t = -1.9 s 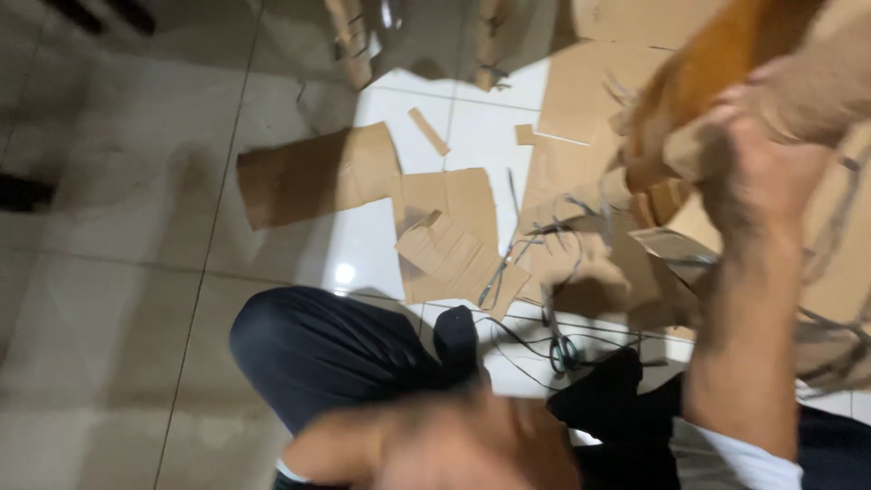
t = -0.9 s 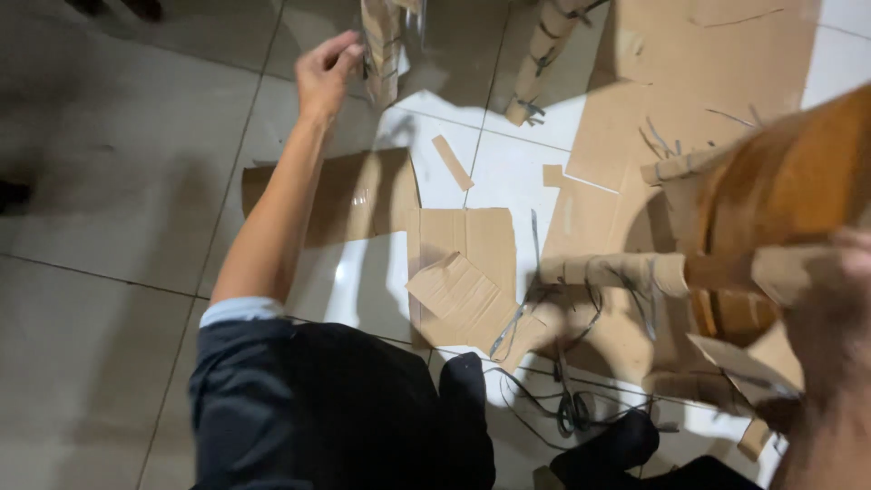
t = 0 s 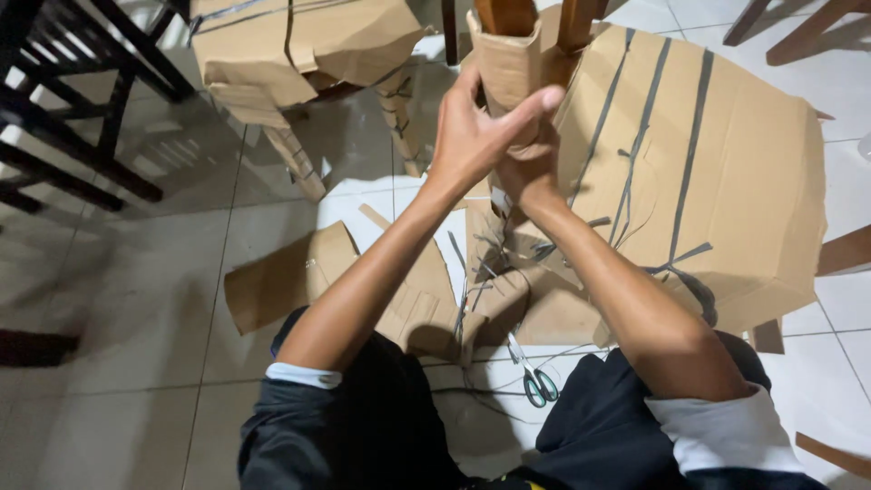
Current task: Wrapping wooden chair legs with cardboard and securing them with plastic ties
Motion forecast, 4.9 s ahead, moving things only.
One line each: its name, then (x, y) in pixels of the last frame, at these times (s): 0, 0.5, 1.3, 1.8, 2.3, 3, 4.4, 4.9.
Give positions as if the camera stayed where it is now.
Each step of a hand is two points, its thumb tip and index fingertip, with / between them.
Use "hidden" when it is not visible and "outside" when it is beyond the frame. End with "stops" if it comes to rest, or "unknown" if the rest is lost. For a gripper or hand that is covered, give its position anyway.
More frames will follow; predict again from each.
grey plastic tie: hidden hidden (581, 60) (544, 88) (535, 75) (535, 57) (566, 70) (465, 120)
rolled cardboard sleeve: (512, 93) (501, 89) (509, 87) (503, 92) (503, 99) (507, 97) (512, 105) (512, 124)
wooden chair with cardboard-wrapped seat: (653, 177) (668, 154) (663, 164) (655, 166) (653, 169) (665, 171) (656, 166) (648, 175)
left hand: (552, 100)/(518, 66) (549, 89)/(526, 84) (542, 100)/(518, 91) (542, 111)/(465, 62) (514, 103)/(458, 64) (511, 94)/(469, 65) (489, 105)/(484, 104) (487, 108)/(478, 110)
right hand: (499, 116)/(509, 95) (506, 157)/(505, 133) (564, 53)/(557, 53) (552, 77)/(548, 68) (539, 55)/(539, 61) (531, 67)/(543, 69) unknown

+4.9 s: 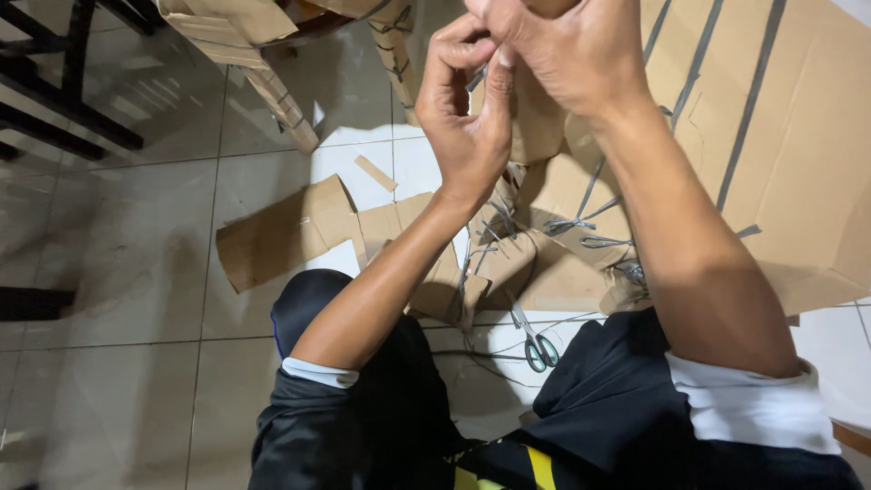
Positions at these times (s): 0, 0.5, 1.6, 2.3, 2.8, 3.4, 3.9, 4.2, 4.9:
grey plastic tie: (476, 76) (477, 23) (488, 71) (490, 70) (482, 54) (493, 36) (497, 32) (497, 36) (485, 43)
rolled cardboard sleeve: (536, 75) (540, 65) (539, 27) (547, 33) (552, 22) (559, 11) (554, 12) (555, 17) (548, 35)
wooden chair with cardboard-wrapped seat: (708, 150) (714, 137) (706, 110) (697, 121) (691, 111) (686, 103) (687, 108) (688, 112) (681, 122)
left hand: (506, 53)/(495, 56) (536, 98)/(473, 20) (556, 118)/(528, 104) (501, 86)/(519, 59) (498, 32)/(513, 59) (490, 31)/(507, 69) (488, 12)/(534, 15) (495, 6)/(532, 6) (505, 59)/(523, 85)
right hand: outside/(541, 25) outside/(530, 39) (486, 13)/outside (488, 12)/outside (484, 9)/outside outside outside outside outside

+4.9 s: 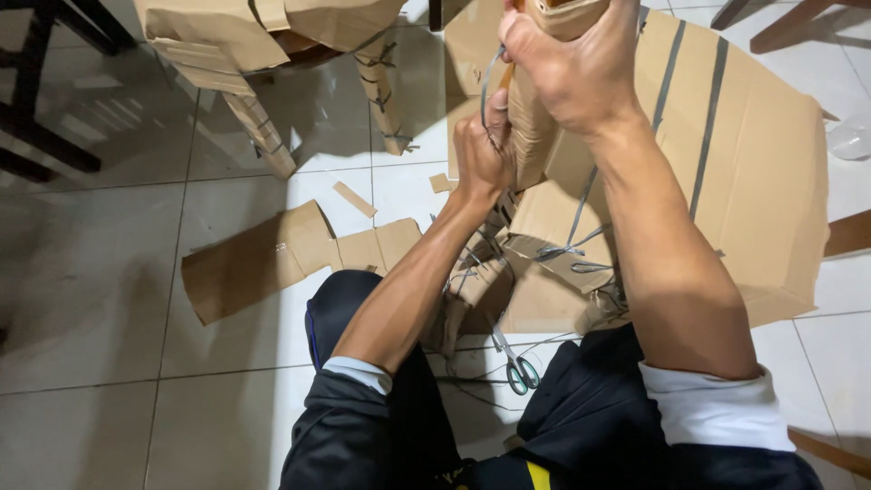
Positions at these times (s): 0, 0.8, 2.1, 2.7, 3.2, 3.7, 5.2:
grey plastic tie: (487, 88) (482, 52) (514, 131) (500, 130) (597, 103) (516, 149) (584, 101)
wooden chair with cardboard-wrapped seat: (660, 163) (664, 163) (683, 175) stops
left hand: (501, 102)/(514, 125) (454, 114)/(460, 69) (535, 107)/(521, 77) (536, 108)/(522, 78) (543, 104)/(518, 78) (512, 118)/(528, 94) (571, 75)/(565, 57)
right hand: (504, 12)/(521, 12) (502, 7)/(514, 2) (597, 39)/(575, 14) (605, 44)/(580, 35) (600, 67)/(597, 81) (585, 80)/(587, 74) (592, 79)/(597, 85)

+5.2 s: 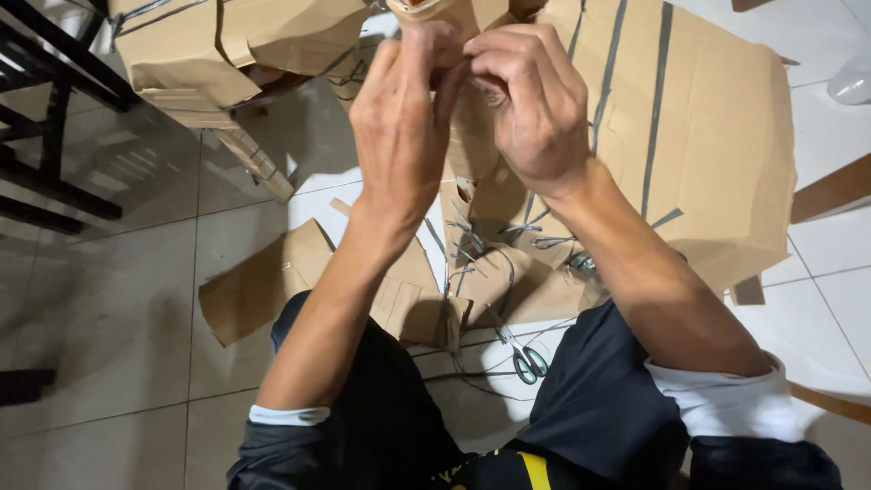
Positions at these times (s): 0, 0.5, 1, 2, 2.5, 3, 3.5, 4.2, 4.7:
grey plastic tie: (476, 79) (470, 56) (459, 52) (459, 63) (460, 71) (460, 84) (459, 71) (460, 88) (461, 79)
left hand: (466, 58)/(449, 43) (447, 62)/(449, 53) (442, 61)/(450, 53) (451, 71)/(449, 61) (436, 72)/(445, 56) (456, 96)/(447, 74) (453, 80)/(445, 73) (458, 93)/(451, 83) (443, 102)/(432, 106)
right hand: (473, 58)/(481, 62) (478, 40)/(489, 35) (476, 41)/(465, 44) (460, 60)/(465, 64) (466, 57)/(472, 70) (470, 72)/(469, 80) (467, 59)/(476, 67) (469, 81)/(478, 91) (479, 61)/(492, 58)

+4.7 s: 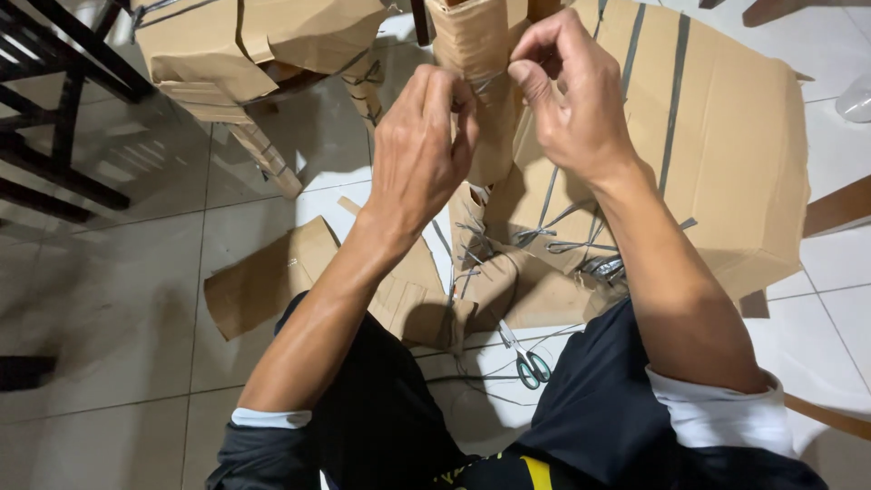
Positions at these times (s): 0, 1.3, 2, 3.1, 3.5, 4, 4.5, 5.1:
grey plastic tie: (487, 80) (502, 81) (487, 67) (480, 74) (482, 75) (488, 73) (484, 80) (505, 61)
left hand: (467, 103)/(457, 106) (494, 104)/(485, 101) (454, 91)/(455, 93) (458, 90)/(463, 67) (483, 125)/(461, 90) (476, 91)/(472, 83) (473, 92)/(473, 83) (482, 94)/(481, 92)
right hand: (508, 63)/(519, 61) (523, 72)/(519, 77) (524, 62)/(528, 68) (475, 89)/(483, 85) (479, 90)/(485, 81) (496, 83)/(514, 59) (506, 74)/(507, 78) (534, 41)/(532, 54)

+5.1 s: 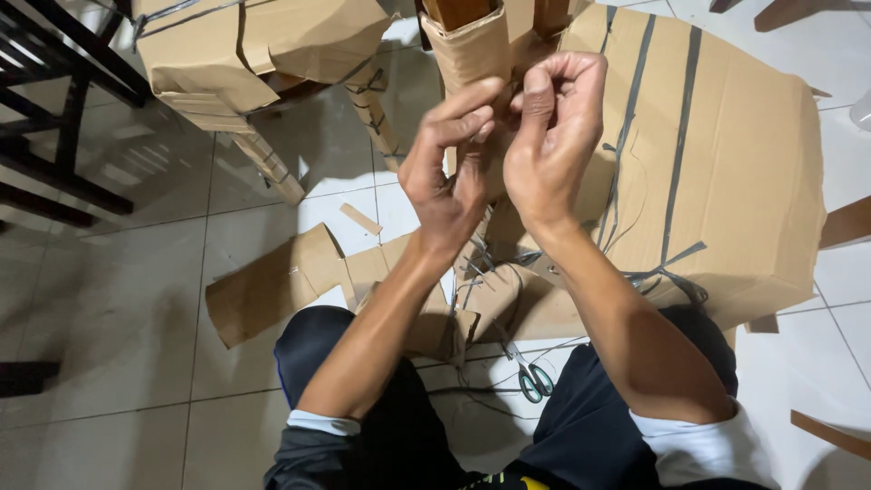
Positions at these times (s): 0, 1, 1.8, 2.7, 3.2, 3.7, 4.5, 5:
grey plastic tie: (509, 90) (494, 96) (491, 86) (493, 98) (518, 79) (483, 108) (523, 92) (517, 85)
left hand: (485, 123)/(483, 122) (471, 117)/(467, 126) (467, 109)/(464, 121) (465, 111)/(463, 120) (524, 90)/(516, 33) (463, 127)/(455, 108) (506, 95)/(500, 90) (496, 88)/(508, 81)
right hand: (539, 70)/(537, 81) (522, 105)/(520, 82) (531, 74)/(527, 83) (522, 81)/(521, 90) (510, 101)/(528, 94) (528, 93)/(525, 97) (512, 100)/(524, 100) (537, 95)/(525, 85)

